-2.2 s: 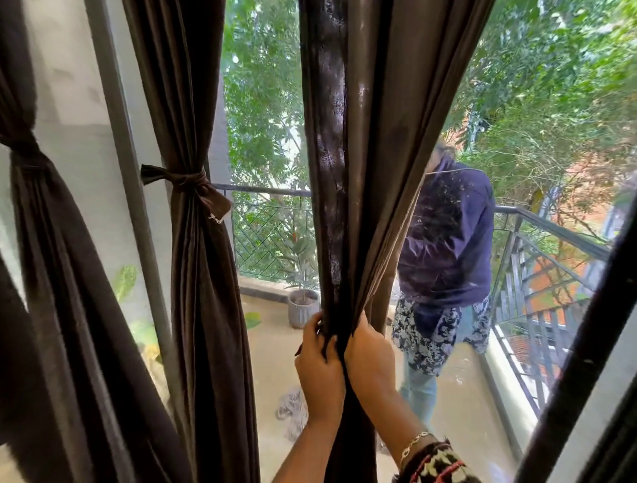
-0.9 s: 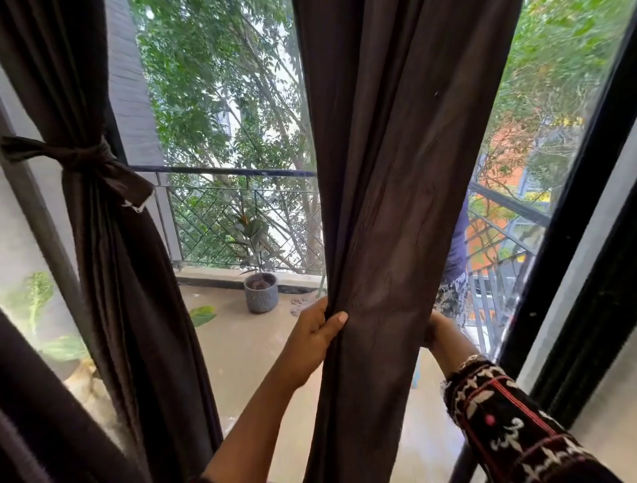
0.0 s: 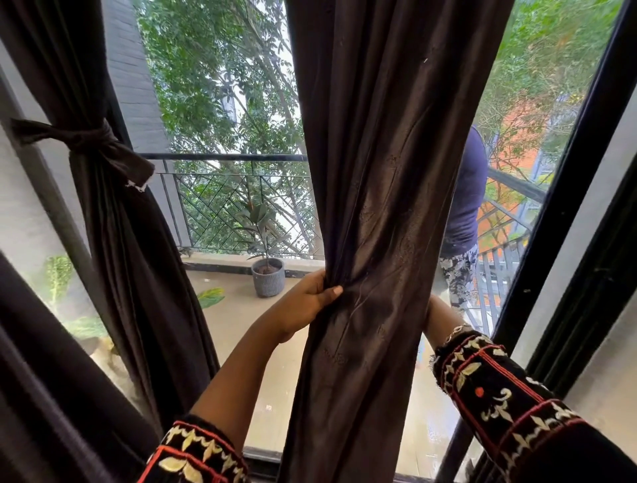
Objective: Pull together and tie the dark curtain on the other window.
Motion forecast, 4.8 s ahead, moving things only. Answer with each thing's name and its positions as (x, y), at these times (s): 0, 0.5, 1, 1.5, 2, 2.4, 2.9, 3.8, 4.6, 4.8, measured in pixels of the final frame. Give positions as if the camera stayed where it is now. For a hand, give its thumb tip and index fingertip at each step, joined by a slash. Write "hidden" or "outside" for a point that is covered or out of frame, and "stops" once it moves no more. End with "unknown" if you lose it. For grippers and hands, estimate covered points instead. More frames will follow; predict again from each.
dark brown curtain: (383, 229) (388, 225) (399, 224) (374, 222) (380, 225) (373, 223) (375, 221) (360, 225) (359, 227) (344, 228)
dark fabric tieback: hidden (264, 345) (341, 378) (404, 324) (388, 344) (388, 339) (396, 338) (361, 304) (365, 322) (359, 325)
left hand: (341, 290)/(356, 274) (336, 277)/(326, 276) (372, 290)/(374, 302) (374, 285)/(360, 286) (386, 283)/(392, 290) (373, 286)/(355, 285) (381, 298)/(376, 291) (368, 315)/(367, 303) (362, 338)/(359, 327) (348, 346)/(349, 331)
right hand: (380, 277)/(408, 307) (397, 248)/(399, 283) (409, 305)/(391, 307) (392, 302)/(387, 311) (385, 313)/(358, 324) (375, 309)/(369, 319) (375, 343)/(373, 344) (358, 283)/(366, 283) (365, 315)/(359, 313) (394, 323)/(370, 307)

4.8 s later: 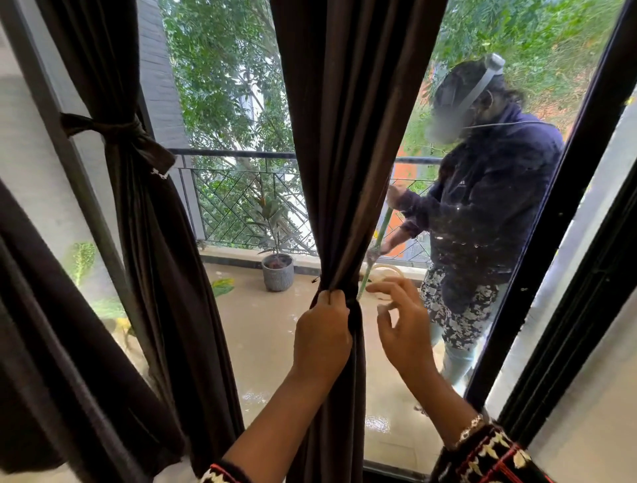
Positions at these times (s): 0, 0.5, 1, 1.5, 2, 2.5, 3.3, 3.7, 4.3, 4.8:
dark brown curtain: (344, 219) (350, 226) (358, 230) (360, 220) (356, 177) (355, 4) outside outside outside outside
dark fabric tieback: (352, 307) (362, 310) (365, 309) (365, 294) outside stops
left hand: (343, 328)/(344, 314) (345, 306)/(351, 294) (348, 308)/(356, 302) (342, 293)/(336, 285) (378, 203)/(337, 159) outside outside unknown
right hand: (387, 309)/(365, 293) (370, 314)/(352, 316) (367, 314)/(369, 315) (388, 304)/(396, 300) (380, 194)/(378, 177) outside outside unknown

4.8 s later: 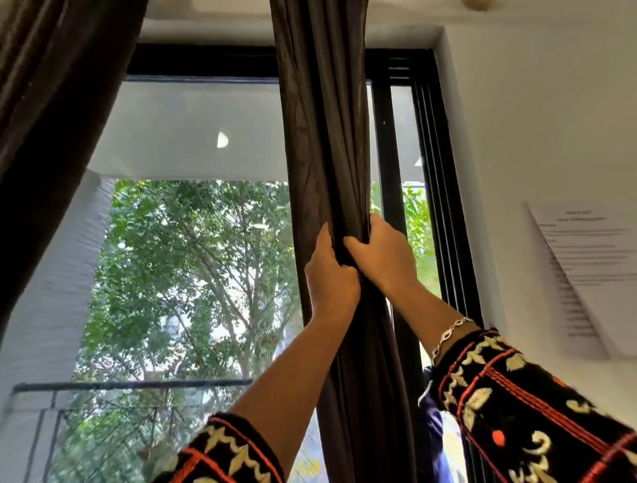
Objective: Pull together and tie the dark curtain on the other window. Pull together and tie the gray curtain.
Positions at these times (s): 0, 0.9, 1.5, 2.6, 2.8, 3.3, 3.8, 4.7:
dark brown curtain: (358, 309) outside hidden hidden hidden hidden hidden hidden
left hand: (340, 268)/(336, 219) outside outside unknown
right hand: (345, 234)/(357, 231) outside outside unknown

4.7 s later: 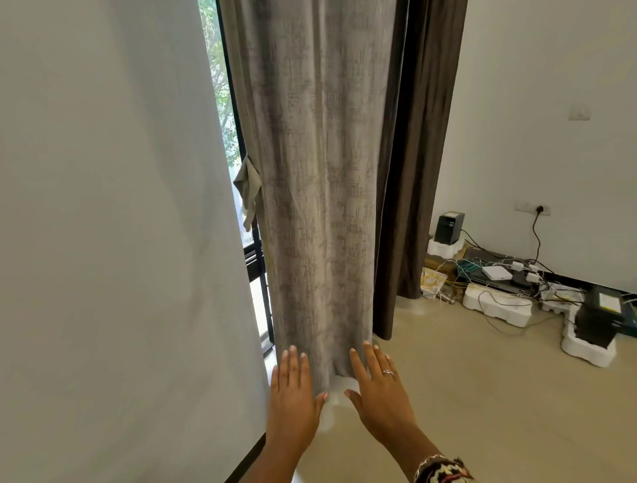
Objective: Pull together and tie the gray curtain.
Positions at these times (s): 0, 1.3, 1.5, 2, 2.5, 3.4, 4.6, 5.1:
gray patterned curtain: (318, 179) (318, 179) (318, 179) (318, 179) outside outside outside outside
left hand: (325, 373)/(302, 346) (284, 159)/(274, 126) (277, 124)/(269, 89) (265, 12)/outside outside outside outside outside
right hand: (340, 397)/(353, 354) (306, 135)/(309, 128) (301, 109)/(305, 96) outside outside outside outside outside

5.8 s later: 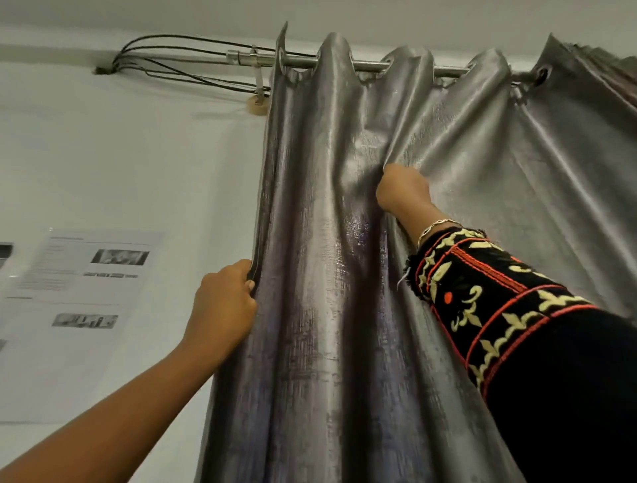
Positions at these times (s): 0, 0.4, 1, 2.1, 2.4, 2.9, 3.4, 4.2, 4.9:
gray patterned curtain: (358, 289) (324, 277) (419, 281) (365, 285) (348, 279) (411, 285) (354, 284) (252, 287) (321, 381)
left hand: (246, 273)/(251, 277) (233, 260)/(238, 261) (275, 281)/(280, 287) (252, 277)/(257, 285) (229, 268)/(232, 275) (262, 276)/(269, 287) (238, 275)/(241, 283) (200, 266)/(207, 267) (204, 273)/(198, 286)
right hand: (394, 182)/(388, 180) (336, 167)/(332, 165) (459, 180)/(463, 186) (392, 169)/(381, 176) (352, 171)/(352, 174) (543, 191)/(590, 173) (436, 175)/(432, 176) (273, 156)/(274, 155) (426, 311)/(430, 310)

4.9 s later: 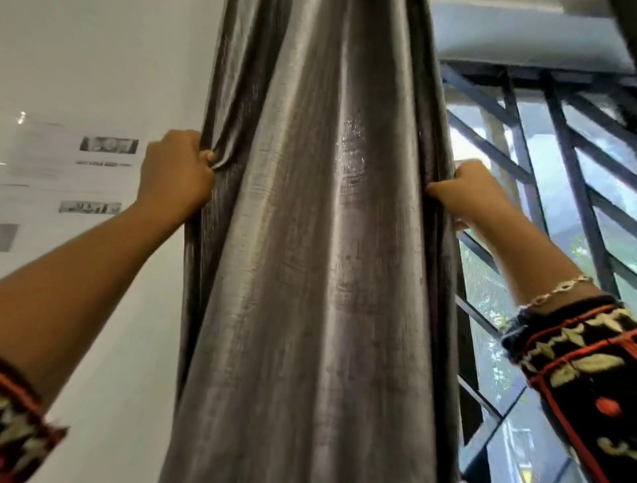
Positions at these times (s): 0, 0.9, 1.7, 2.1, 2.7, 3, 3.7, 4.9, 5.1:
gray patterned curtain: (323, 249) (398, 448) outside outside outside outside outside outside outside
left hand: (202, 149)/(198, 164) (329, 353)/(293, 291) outside outside outside outside outside outside outside
right hand: (425, 193)/(428, 193) (469, 411)/(482, 445) outside outside outside outside outside outside outside

